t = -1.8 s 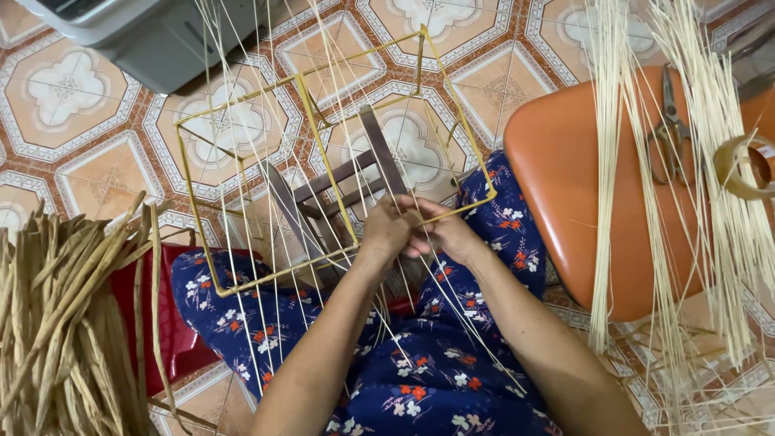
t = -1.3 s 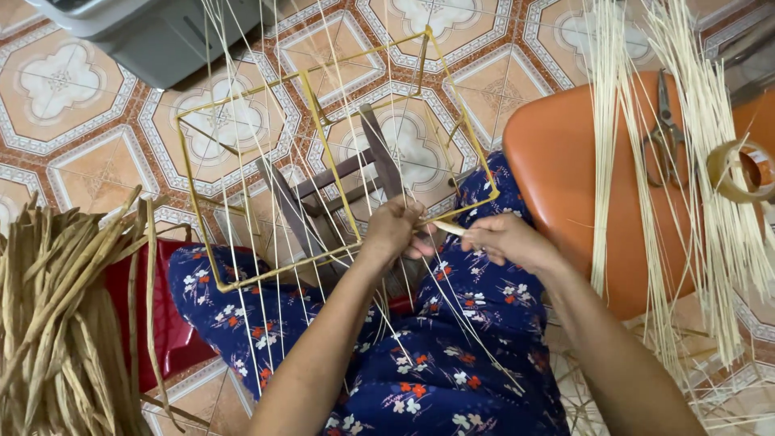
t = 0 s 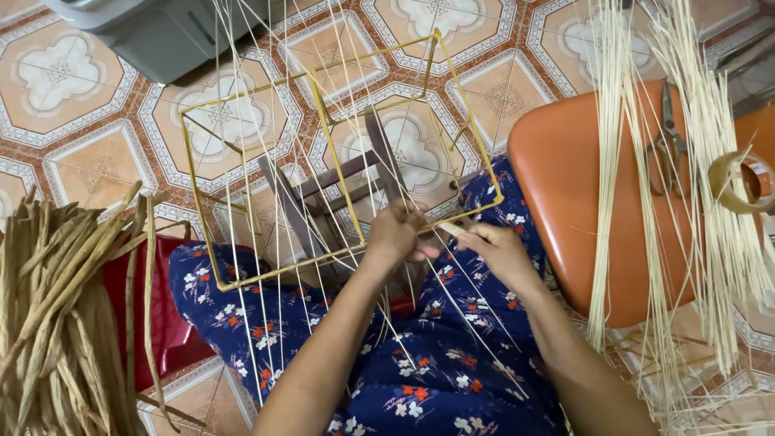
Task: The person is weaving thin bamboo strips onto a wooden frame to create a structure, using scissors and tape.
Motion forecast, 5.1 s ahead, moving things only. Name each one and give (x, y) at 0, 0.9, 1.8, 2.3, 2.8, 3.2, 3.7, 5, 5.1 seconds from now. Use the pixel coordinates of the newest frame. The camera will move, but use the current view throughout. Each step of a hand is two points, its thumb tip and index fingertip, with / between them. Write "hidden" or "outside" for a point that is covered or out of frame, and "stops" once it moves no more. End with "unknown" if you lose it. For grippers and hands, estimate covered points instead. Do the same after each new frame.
yellow rectangular frame: (334, 163) (340, 170) (333, 179) (333, 177) (333, 180) (333, 177) (333, 178) (334, 170) (333, 168)
flat tan binding strip: (453, 230) (447, 176) (434, 198) (432, 200) (430, 199) (430, 199) (431, 199) (435, 194) (433, 193)
thin bamboo strip: hidden hidden hidden hidden hidden hidden (571, 187) (513, 62) (505, 47)
left hand: (420, 215)/(420, 212) (445, 222)/(440, 218) (437, 218)/(437, 223) (436, 221)/(436, 226) (434, 220)/(435, 228) (435, 219)/(434, 227) (436, 219)/(436, 229) (440, 215)/(436, 216) (440, 214)/(436, 216)
right hand: (462, 237)/(458, 243) (502, 150)/(466, 157) (625, 295)/(628, 291) (613, 221)/(615, 220) (637, 224)/(639, 214) (584, 218)/(592, 214) (570, 194)/(570, 187) unknown

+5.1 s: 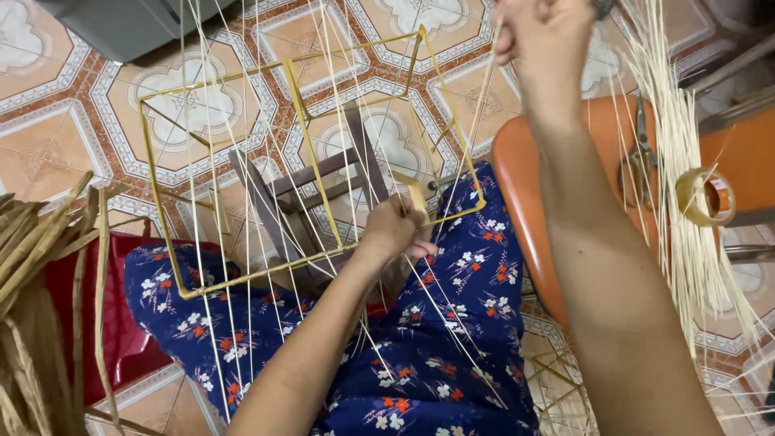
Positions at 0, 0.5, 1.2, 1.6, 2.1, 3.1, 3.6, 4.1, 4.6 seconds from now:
flat tan binding strip: (414, 191) (410, 191) (407, 191) (410, 189) (393, 183) (451, 235) (446, 182) (438, 187) (486, 219)
thin bamboo strip: (495, 48) (408, 159) (411, 172) (414, 176) (411, 176) (406, 178) (407, 180) (405, 176) (414, 171)
left hand: (420, 213)/(416, 215) (416, 213)/(413, 214) (415, 214)/(412, 212) (419, 213)/(415, 214) (414, 214)/(407, 205) (421, 207)/(427, 213) (433, 212)/(423, 214) (433, 213)/(421, 216) (429, 216)/(418, 193)
right hand: outside/(504, 7) (399, 115)/(400, 119) (399, 133)/(400, 136) (404, 140)/(403, 142) (441, 240)/(438, 217) (468, 239)/(464, 254) (504, 206)/(471, 208) (442, 223)/(436, 207) (499, 214)/(484, 225)

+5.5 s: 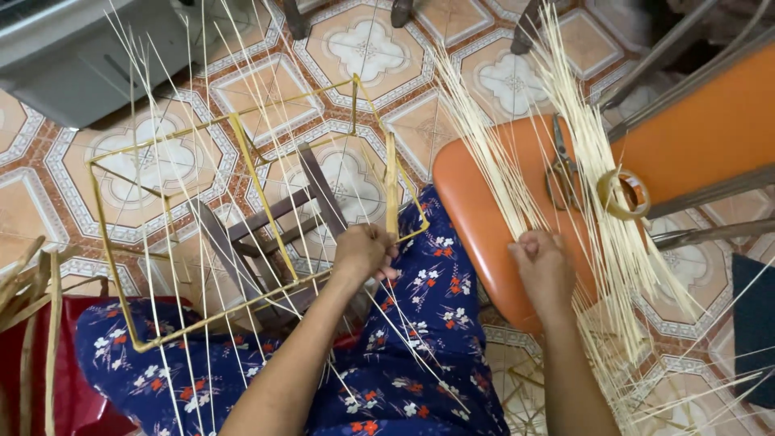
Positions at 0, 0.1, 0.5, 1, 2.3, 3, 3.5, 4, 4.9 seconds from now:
yellow rectangular frame: (264, 206) (265, 207) (265, 210) (263, 206) (263, 214) (263, 209) (263, 204) (270, 192) (268, 190)
thin bamboo strip: (362, 208) (364, 208) (362, 210) (364, 210) (359, 208) (361, 212) (364, 212) (367, 191) (368, 190)
thin bamboo strip: hidden hidden hidden hidden (500, 228) (488, 174) (549, 103) (515, 53) (389, 179)
left hand: (391, 233)/(392, 247) (392, 234)/(392, 249) (391, 237)/(391, 249) (388, 237)/(390, 247) (389, 239)/(390, 252) (387, 239)/(388, 249) (389, 238)/(391, 248) (396, 225)/(394, 229) (388, 222)/(391, 224)
right hand: (516, 241)/(525, 241) (518, 244)/(527, 244) (528, 242)/(531, 243) (540, 252)/(542, 247) (505, 214)/(503, 215) (488, 161)/(489, 165) (560, 62)/(557, 66) outside (383, 152)/(385, 158)

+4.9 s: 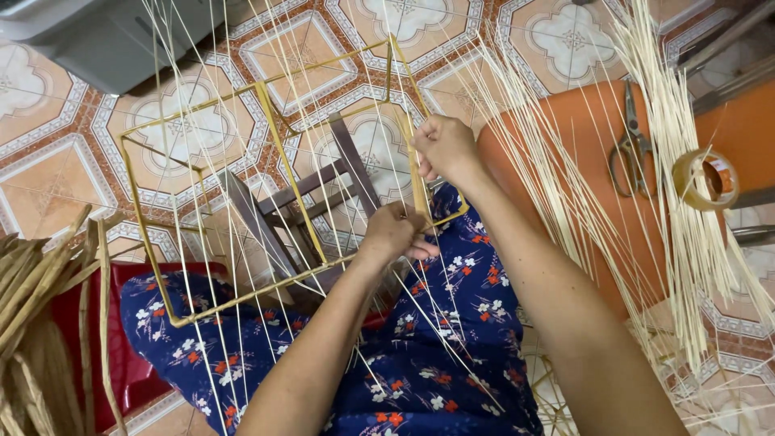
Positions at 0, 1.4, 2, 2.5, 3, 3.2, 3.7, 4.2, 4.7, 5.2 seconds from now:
yellow rectangular frame: (292, 182) (294, 189) (294, 187) (290, 190) (298, 199) (304, 193) (300, 202) stops
flat tan binding strip: (417, 179) hidden (459, 231) (441, 203) (459, 244) (472, 243) (468, 212) (442, 176) stops
thin bamboo strip: (397, 182) (402, 182) (403, 180) (410, 178) (405, 183) (409, 169) (396, 183) stops
thin bamboo strip: (420, 170) (425, 192) (425, 190) (422, 181) (415, 178) (416, 176) (418, 182) stops
left hand: (419, 216)/(421, 218) (423, 227)/(430, 224) (424, 219)/(424, 219) (433, 223)/(431, 220) (432, 225)/(436, 224) (421, 218)/(423, 211) (452, 232)/(441, 219) (444, 218)/(447, 226) stops
right hand: (415, 139)/(417, 145) (435, 245)/(434, 212) (476, 227)/(473, 243) (476, 234)/(465, 227) (472, 247)/(466, 249) (484, 243)/(478, 253) (478, 203)/(461, 206) (569, 230)/(587, 216) (563, 231)/(570, 229) (585, 232)/(592, 227)

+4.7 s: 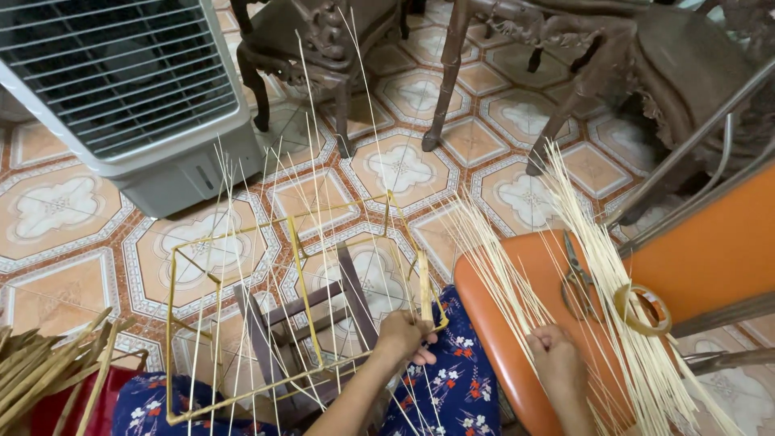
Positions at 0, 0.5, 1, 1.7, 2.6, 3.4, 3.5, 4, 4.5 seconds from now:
thin bamboo strip: hidden hidden hidden hidden hidden (517, 294) (518, 294) (495, 264) (484, 201)
right hand: (530, 338)/(537, 337) (548, 338)/(554, 335) (541, 335)/(543, 334) (527, 288)/(525, 287) (510, 266)/(508, 267) (521, 297)/(522, 297) (521, 298)/(522, 298) (493, 267)/(494, 265) (483, 195)/(481, 194)

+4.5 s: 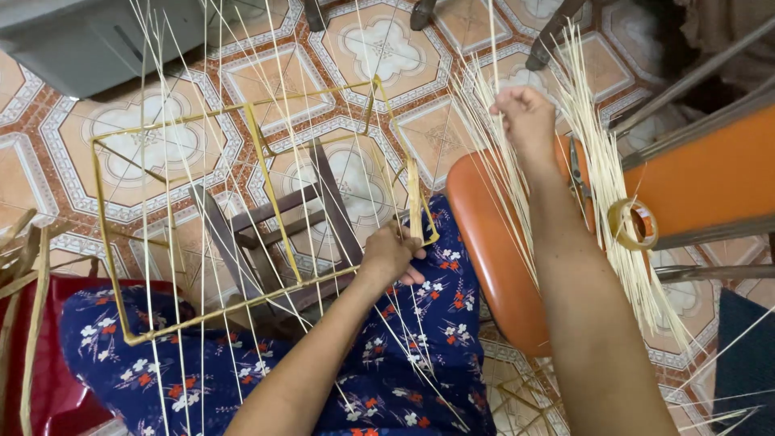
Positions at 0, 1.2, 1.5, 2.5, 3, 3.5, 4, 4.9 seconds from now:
flat tan binding strip: (414, 200) (410, 199) (406, 199) (405, 206) (405, 204) hidden hidden (433, 245)
thin bamboo strip: (498, 107) (407, 144) (406, 175) (410, 204) (415, 211) (418, 221) (413, 228) (416, 220)
right hand: (499, 98)/(496, 97) (404, 111)/(404, 114) (396, 138)/(400, 143) (401, 163)/(400, 169) (406, 167)/(408, 169) (432, 267)/(425, 249) (426, 257)/(416, 249) (450, 247)/(440, 242)

